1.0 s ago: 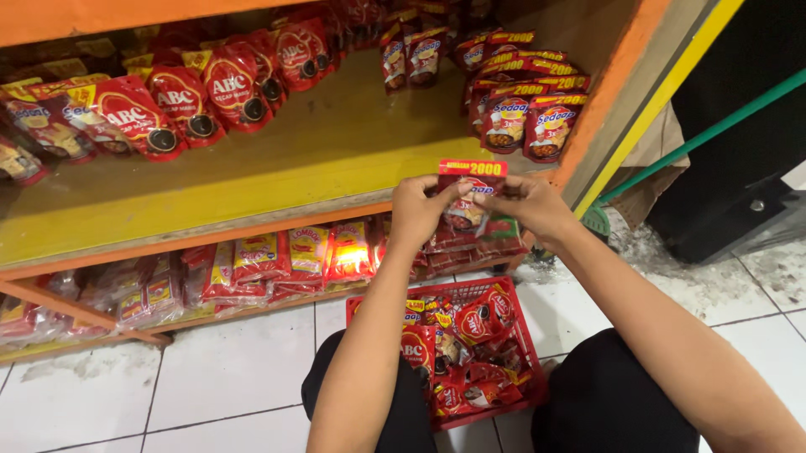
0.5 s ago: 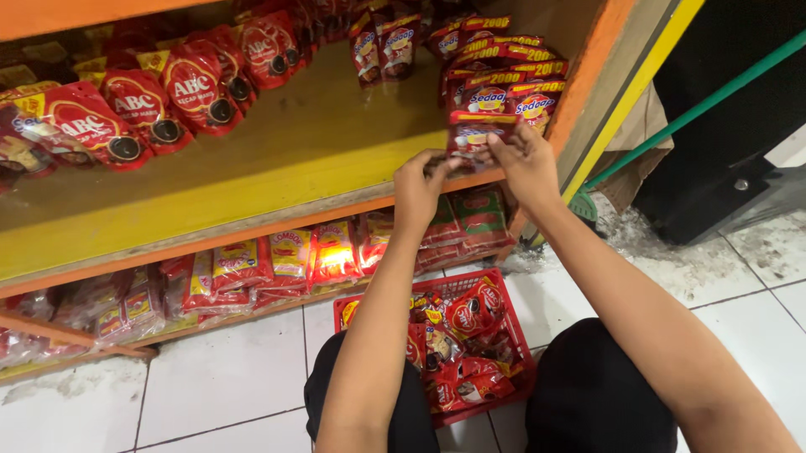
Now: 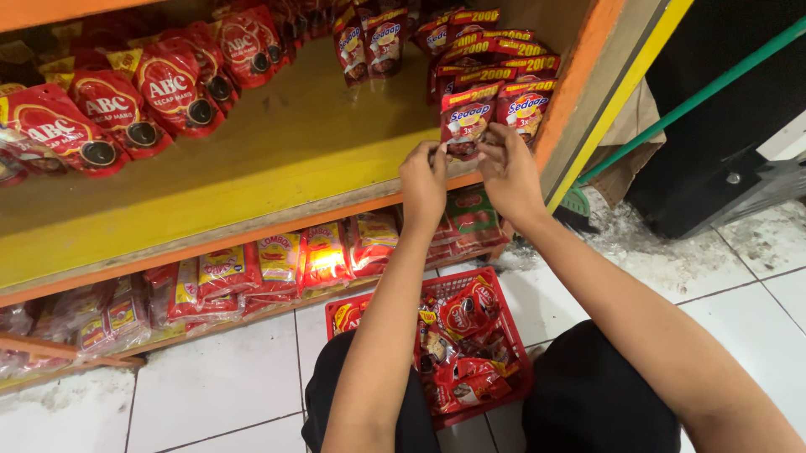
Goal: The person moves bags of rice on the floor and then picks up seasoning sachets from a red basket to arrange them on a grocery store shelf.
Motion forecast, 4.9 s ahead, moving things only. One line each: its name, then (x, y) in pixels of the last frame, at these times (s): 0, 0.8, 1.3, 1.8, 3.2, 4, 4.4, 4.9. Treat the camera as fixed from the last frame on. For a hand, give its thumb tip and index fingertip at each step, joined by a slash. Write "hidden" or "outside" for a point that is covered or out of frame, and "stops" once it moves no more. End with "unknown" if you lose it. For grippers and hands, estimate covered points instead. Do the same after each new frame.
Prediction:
larger Sedaap pouch: (438, 344) (438, 344) (438, 344) (419, 323) (360, 329) (364, 349) stops
left hand: (443, 145)/(442, 148) (460, 174)/(447, 138) (417, 291)/(422, 285) (405, 319)/(404, 310) (394, 306)/(394, 294) (430, 319)/(430, 310) (421, 308)/(421, 303) (412, 304)/(407, 301)
right hand: (483, 160)/(492, 126) (494, 164)/(491, 157) (432, 285)/(433, 283) (439, 327)/(443, 318) (406, 326)/(411, 321) (465, 322)/(450, 318) (448, 309)/(439, 304) (479, 337)/(480, 332)

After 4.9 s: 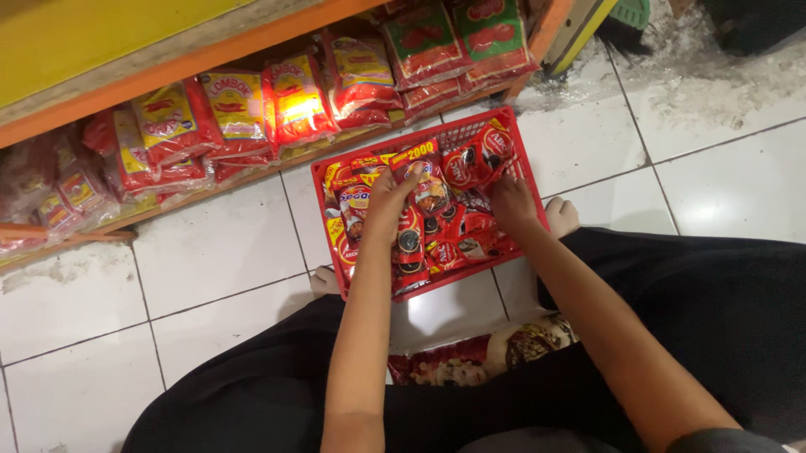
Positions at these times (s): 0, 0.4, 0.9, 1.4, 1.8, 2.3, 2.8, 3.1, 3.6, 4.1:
small Sedaap sachet with 2000 label: (423, 177) (409, 174) (382, 164) (353, 159) (353, 2) hidden hidden hidden hidden outside
small Sedaap sachet with 2000 label: hidden (495, 174) (447, 127) (404, 158) (435, 65) (404, 2) (381, 18) (377, 3) outside outside
left hand: (421, 169)/(415, 165) (417, 166)/(409, 162) (357, 154)/(369, 152) (378, 155)/(379, 143) (405, 5)/(401, 3) outside outside outside outside outside
right hand: (500, 202)/(501, 196) (490, 165)/(491, 157) (473, 125)/(469, 88) (435, 153)/(433, 136) outside outside outside outside outside outside

